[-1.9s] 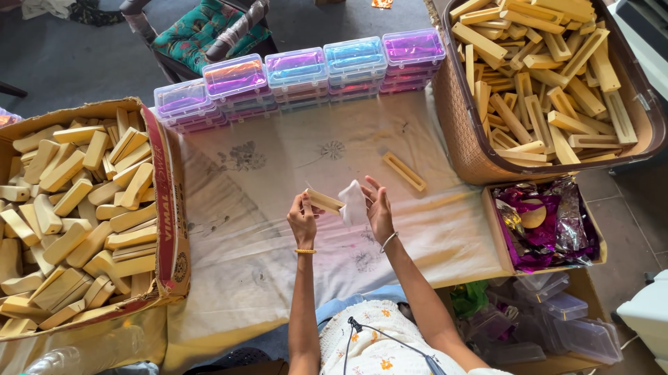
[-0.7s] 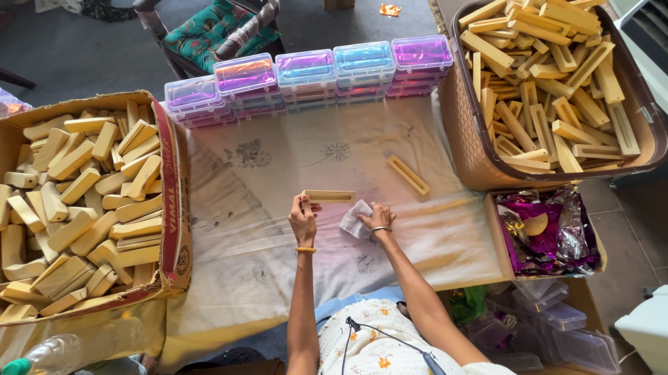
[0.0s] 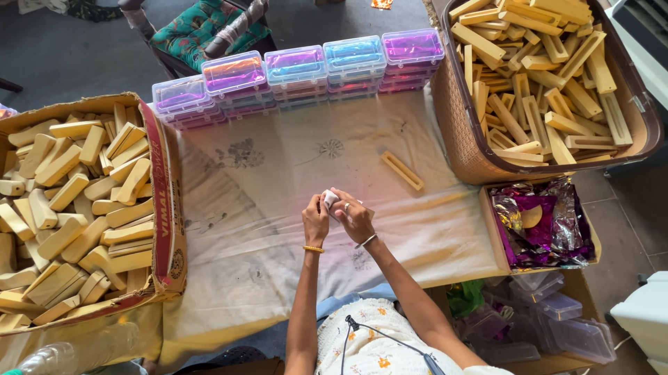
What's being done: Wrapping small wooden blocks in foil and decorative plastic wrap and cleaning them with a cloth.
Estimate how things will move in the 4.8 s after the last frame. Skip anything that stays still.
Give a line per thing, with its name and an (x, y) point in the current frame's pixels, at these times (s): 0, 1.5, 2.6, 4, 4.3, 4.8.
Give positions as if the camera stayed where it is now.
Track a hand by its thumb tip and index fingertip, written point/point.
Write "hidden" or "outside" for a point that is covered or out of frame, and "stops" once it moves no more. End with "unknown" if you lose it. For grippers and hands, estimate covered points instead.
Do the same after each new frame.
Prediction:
slotted wooden block: (330, 206) (340, 195) (335, 199) (333, 203) (326, 206) (320, 203)
small white cloth: (331, 201) (356, 201) (348, 206) (354, 215) (357, 211) (354, 217)
left hand: (323, 194)/(325, 196) (322, 191)/(325, 194) (314, 192)/(320, 192) (312, 193)/(314, 192) (300, 200)/(311, 205) (326, 199)/(318, 186)
right hand: (333, 209)/(337, 202) (357, 201)/(360, 187) (352, 204)/(347, 191) (349, 212)/(351, 204) (338, 217)/(349, 202) (337, 211)/(345, 206)

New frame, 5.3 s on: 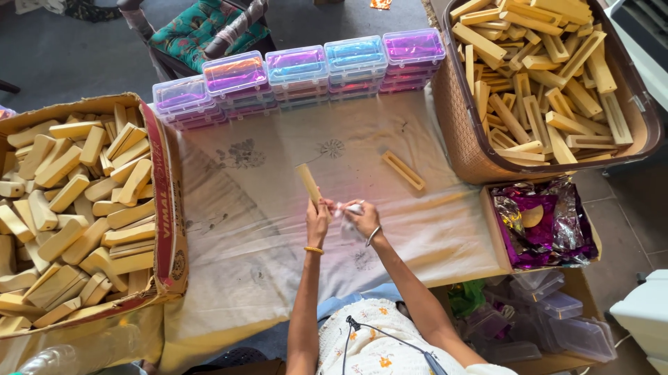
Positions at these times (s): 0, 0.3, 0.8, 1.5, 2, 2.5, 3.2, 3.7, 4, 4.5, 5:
slotted wooden block: (311, 187) (345, 204) (359, 219) (354, 218) (350, 212) (341, 211) (333, 217) stops
small white cloth: (348, 216) (348, 196) (374, 203) (370, 196) (364, 198) (366, 199) (338, 209) (350, 216) (335, 220) (335, 222) (343, 222)
left hand: (321, 197)/(319, 186) (342, 205)/(347, 222) (356, 231)/(346, 223) (357, 227)/(343, 223) (351, 222)/(337, 221) (338, 222)/(326, 210) (324, 209)/(327, 210) stops
right hand: (342, 209)/(344, 205) (339, 213)/(345, 188) (378, 190)/(368, 203) (367, 188)/(368, 202) (363, 191)/(363, 196) (361, 196)/(365, 195) (340, 213)/(343, 204) (346, 218)/(348, 215) (335, 219)/(336, 214) (334, 221)/(335, 217) (342, 220)/(343, 218)

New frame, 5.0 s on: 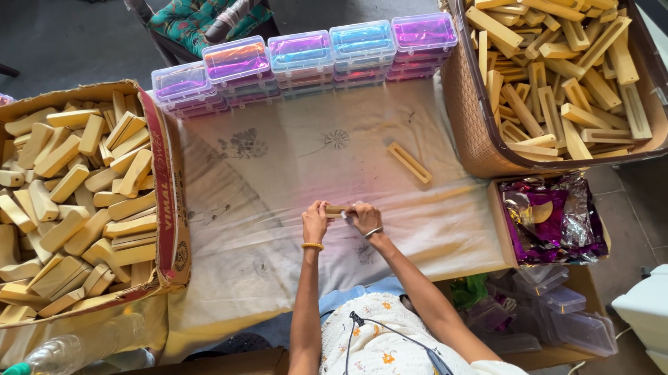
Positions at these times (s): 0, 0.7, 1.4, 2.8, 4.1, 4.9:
small white cloth: (348, 214) (341, 198) (337, 200) (340, 198) (344, 195) (349, 179)
left hand: (323, 200)/(329, 204) (329, 201)/(326, 206) (330, 199)/(327, 202) (333, 203)/(334, 190) (350, 200)/(335, 184) (340, 200)/(344, 206)
right hand: (346, 212)/(348, 209) (340, 207)/(340, 199) (337, 208)/(336, 196) (342, 204)/(343, 191) (350, 200)/(350, 191) (342, 196)/(339, 183)

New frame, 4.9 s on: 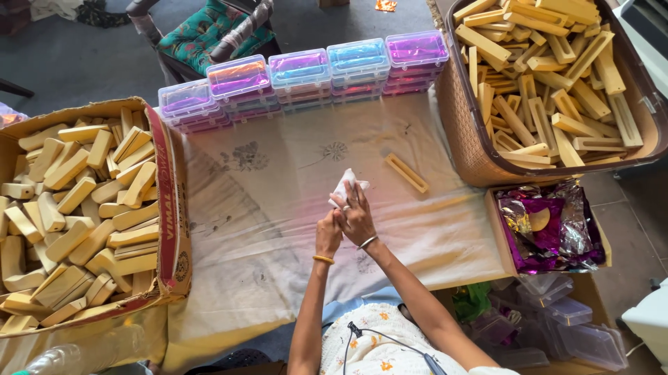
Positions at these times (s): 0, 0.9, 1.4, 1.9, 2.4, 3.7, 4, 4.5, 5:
slotted wooden block: hidden (349, 225) (345, 216) (340, 210) (336, 216) hidden hidden (327, 218) (328, 215)
small white cloth: (345, 189) (356, 201) (364, 200) (329, 203) (331, 212) (329, 205) (327, 207) (332, 211) (350, 200)
left hand: (338, 210)/(342, 216) (346, 217)/(353, 230) (336, 219)/(333, 214) (316, 203)/(322, 207) (322, 204)/(322, 211) (323, 204)/(324, 211) (320, 203)/(321, 210) (308, 206)/(311, 212) (297, 204)/(303, 210)
right hand: (339, 205)/(336, 192) (359, 195)/(356, 195) (362, 196)/(365, 194) (332, 217)/(326, 204) (331, 218)/(330, 205) (334, 215)/(336, 212) (333, 216)/(333, 212) (336, 219)/(334, 211) (356, 204)/(357, 198)

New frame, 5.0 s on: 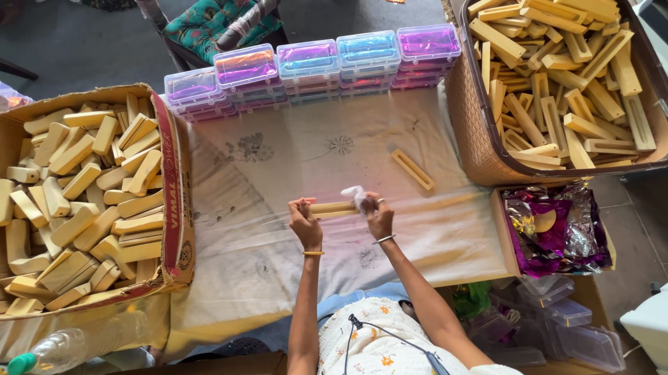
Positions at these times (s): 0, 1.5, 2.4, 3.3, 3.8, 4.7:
slotted wooden block: (333, 209) (318, 190) (345, 191) (344, 189) (353, 196) (349, 200)
small white cloth: (356, 196) (345, 207) (349, 204) (349, 204) (367, 194) (371, 193)
left hand: (303, 198)/(308, 203) (321, 201)/(324, 198) (348, 210)/(338, 192) (338, 210)/(338, 193) (348, 215)/(347, 197) (339, 208)/(343, 201)
right hand: (362, 200)/(363, 193) (344, 207)/(350, 206) (340, 207)/(340, 201) (344, 207)/(351, 203) (362, 189)/(371, 185) (373, 190)/(382, 188)

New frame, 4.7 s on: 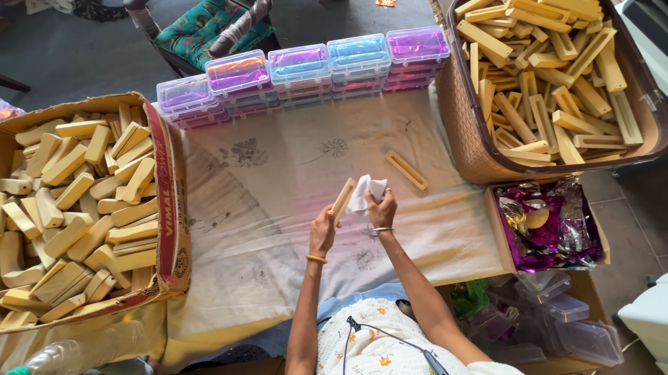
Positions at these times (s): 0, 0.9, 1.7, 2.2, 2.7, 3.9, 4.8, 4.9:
slotted wooden block: (342, 201) (353, 216) (341, 214) (331, 214) (344, 213) hidden (350, 219) (348, 214)
small white cloth: (364, 193) (363, 195) (328, 210) (350, 213) (328, 215) (335, 225) (366, 195) (369, 194)
left hand: (332, 209)/(336, 203) (352, 223)/(346, 214) (331, 215)/(325, 211) (318, 209)/(315, 210) (318, 208)/(300, 202) (325, 209)/(310, 203) (352, 223)/(357, 225) (343, 216)/(349, 221)
right hand: (366, 190)/(376, 188) (369, 189)/(365, 194) (334, 209)/(332, 206) (358, 217)/(350, 207) (329, 227)/(320, 212) (335, 229)/(332, 208) (361, 198)/(360, 191) (368, 201)/(375, 182)

